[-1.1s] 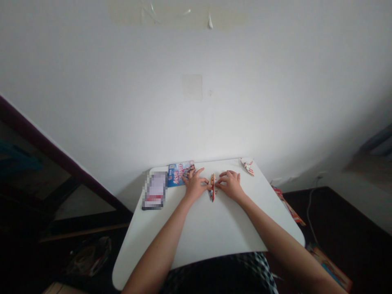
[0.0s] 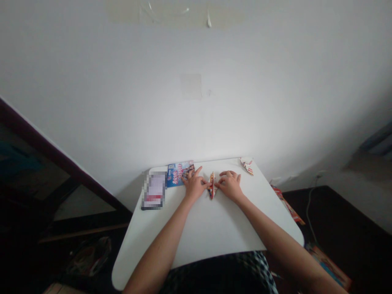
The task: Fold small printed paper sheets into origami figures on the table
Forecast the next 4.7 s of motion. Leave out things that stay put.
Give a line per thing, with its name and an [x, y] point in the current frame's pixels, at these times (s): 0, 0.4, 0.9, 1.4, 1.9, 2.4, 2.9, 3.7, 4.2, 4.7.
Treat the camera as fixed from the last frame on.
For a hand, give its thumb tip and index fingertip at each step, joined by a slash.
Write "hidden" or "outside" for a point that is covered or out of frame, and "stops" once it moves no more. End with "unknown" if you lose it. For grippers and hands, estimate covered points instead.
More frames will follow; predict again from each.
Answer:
left hand: [210, 184]/[206, 187] [210, 184]/[209, 183] [211, 184]/[209, 185] [211, 184]/[210, 184] [211, 186]/[209, 183] [212, 190]/[210, 183] [212, 191]/[210, 183] [212, 186]/[211, 179] stops
right hand: [215, 184]/[217, 187] [217, 182]/[218, 186] [216, 183]/[218, 184] [215, 184]/[215, 183] [214, 184]/[215, 183] [214, 188]/[215, 183] [215, 191]/[215, 184] [215, 186]/[213, 183] [214, 190]/[214, 183] [215, 193]/[215, 183]

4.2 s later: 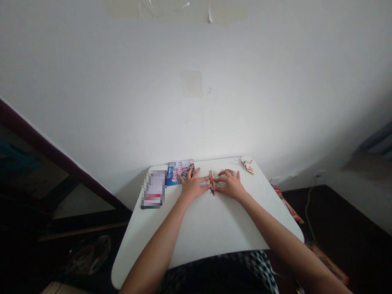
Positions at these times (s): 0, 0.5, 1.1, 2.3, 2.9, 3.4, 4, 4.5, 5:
left hand: [212, 186]/[210, 178] [212, 186]/[210, 178] [212, 186]/[210, 178] [209, 181]/[210, 180] [210, 182]/[210, 180] [212, 188]/[210, 179] [213, 190]/[211, 177] [213, 190]/[211, 183] [214, 195]/[210, 182]

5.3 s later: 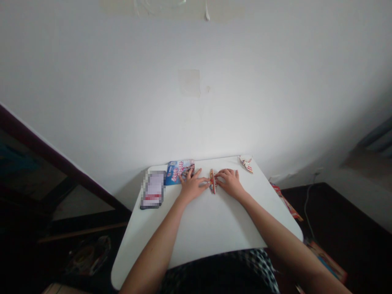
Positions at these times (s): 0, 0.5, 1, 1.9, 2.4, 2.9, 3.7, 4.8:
right hand: [217, 181]/[214, 177] [217, 180]/[215, 179] [215, 187]/[216, 180] [213, 195]/[216, 178] [218, 181]/[216, 180] [218, 179]/[214, 174] [218, 176]/[216, 169] [216, 183]/[211, 181]

